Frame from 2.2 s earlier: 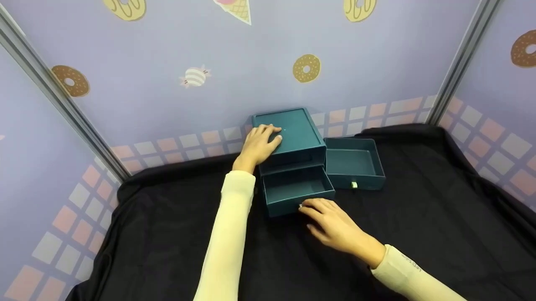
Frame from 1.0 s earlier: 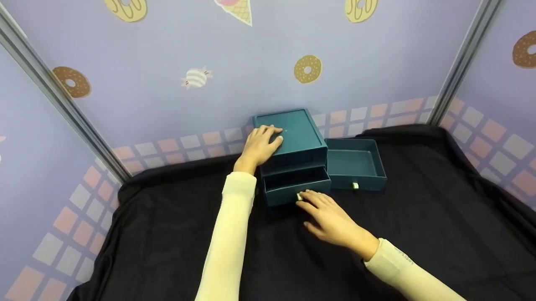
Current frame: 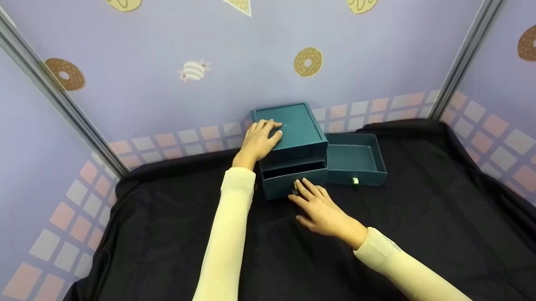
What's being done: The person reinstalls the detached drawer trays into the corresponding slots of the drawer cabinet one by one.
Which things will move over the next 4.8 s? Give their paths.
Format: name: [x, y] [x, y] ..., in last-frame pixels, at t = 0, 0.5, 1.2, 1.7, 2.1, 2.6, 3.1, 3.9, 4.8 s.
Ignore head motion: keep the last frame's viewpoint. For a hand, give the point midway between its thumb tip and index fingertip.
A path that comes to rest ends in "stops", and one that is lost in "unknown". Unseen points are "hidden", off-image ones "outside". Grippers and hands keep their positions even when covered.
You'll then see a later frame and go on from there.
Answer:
right hand: [290, 203] [288, 199] [288, 196] [290, 197] [295, 198] [319, 194] [337, 183] [347, 168] [350, 172]

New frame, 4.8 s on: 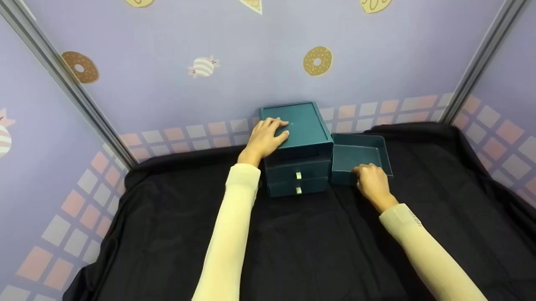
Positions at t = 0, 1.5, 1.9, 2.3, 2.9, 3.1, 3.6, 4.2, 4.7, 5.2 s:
teal drawer tray: [360, 160] [363, 173] [368, 177] [372, 185] [375, 196] [372, 201] [362, 206] [340, 207] [322, 206] [312, 195]
right hand: [356, 173] [355, 186] [358, 193] [362, 204] [366, 218] [364, 225] [356, 233] [341, 234] [327, 231] [318, 224]

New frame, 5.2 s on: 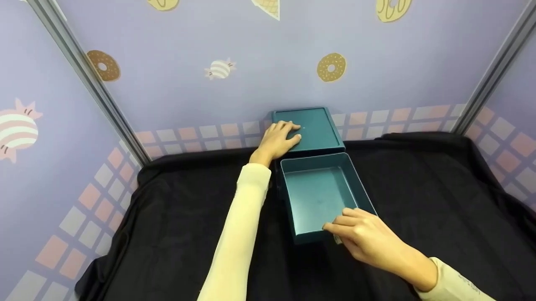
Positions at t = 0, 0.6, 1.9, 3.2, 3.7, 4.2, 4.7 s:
teal drawer tray: [325, 196] [321, 191] [316, 179] [315, 174] [315, 174] [313, 169] [312, 165]
right hand: [329, 227] [322, 218] [313, 190] [310, 191] [305, 196] [304, 191] [303, 185]

